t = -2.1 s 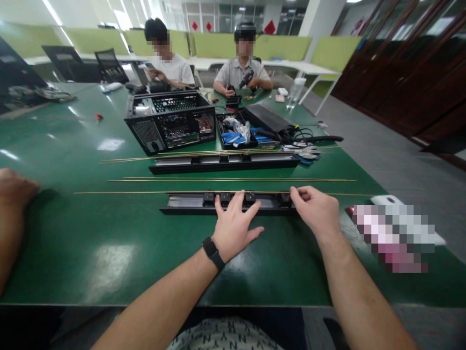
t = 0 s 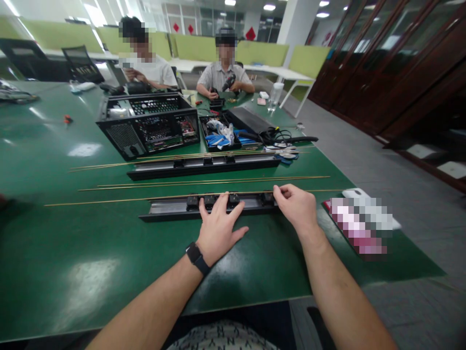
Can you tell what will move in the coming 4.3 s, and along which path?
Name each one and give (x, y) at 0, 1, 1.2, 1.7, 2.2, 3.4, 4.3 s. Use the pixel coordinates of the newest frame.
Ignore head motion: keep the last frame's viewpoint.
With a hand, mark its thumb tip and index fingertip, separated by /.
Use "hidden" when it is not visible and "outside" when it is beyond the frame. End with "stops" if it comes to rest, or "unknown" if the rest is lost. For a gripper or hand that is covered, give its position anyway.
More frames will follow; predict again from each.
long thin brass rod: (208, 194) (207, 194) (209, 194) (210, 194) (214, 194) (215, 194) (218, 194)

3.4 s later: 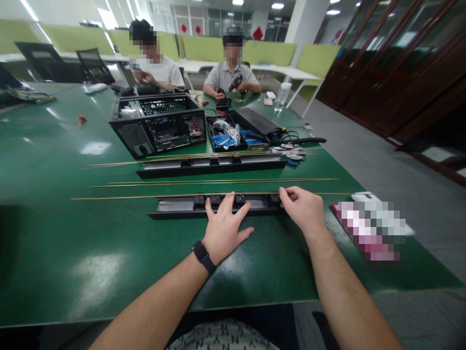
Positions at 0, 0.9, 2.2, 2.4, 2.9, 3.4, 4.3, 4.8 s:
long thin brass rod: (221, 193) (224, 194) (226, 194) (226, 195) (227, 194) (227, 193) (232, 193) (235, 193)

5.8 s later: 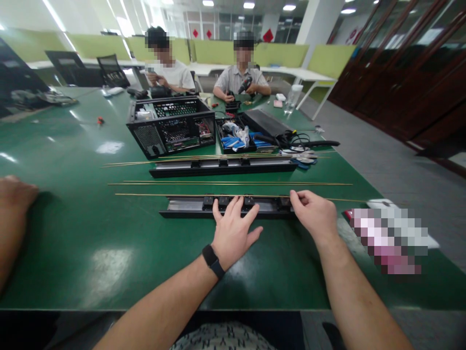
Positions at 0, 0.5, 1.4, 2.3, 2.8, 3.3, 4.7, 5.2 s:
long thin brass rod: (245, 195) (244, 195) (246, 195) (246, 195) (243, 195) (243, 195) (233, 196) (232, 195)
left hand: (260, 226)/(258, 207) (260, 222)/(250, 196) stops

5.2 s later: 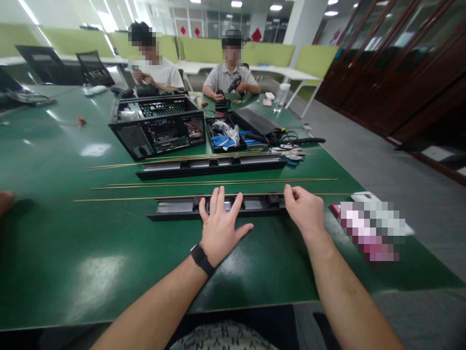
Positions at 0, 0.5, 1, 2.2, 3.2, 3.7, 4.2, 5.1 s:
left hand: (249, 223)/(241, 194) (249, 222)/(241, 194) (249, 223)/(241, 194) (246, 219)/(242, 202) (248, 223)/(248, 204) stops

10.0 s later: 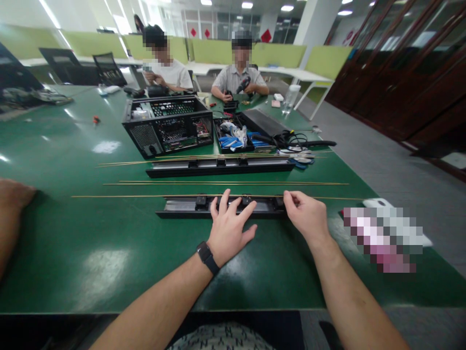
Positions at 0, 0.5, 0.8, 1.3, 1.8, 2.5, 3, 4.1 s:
long thin brass rod: (220, 195) (219, 195) (218, 196) (216, 196) (215, 196) (213, 196) (212, 196) (208, 196)

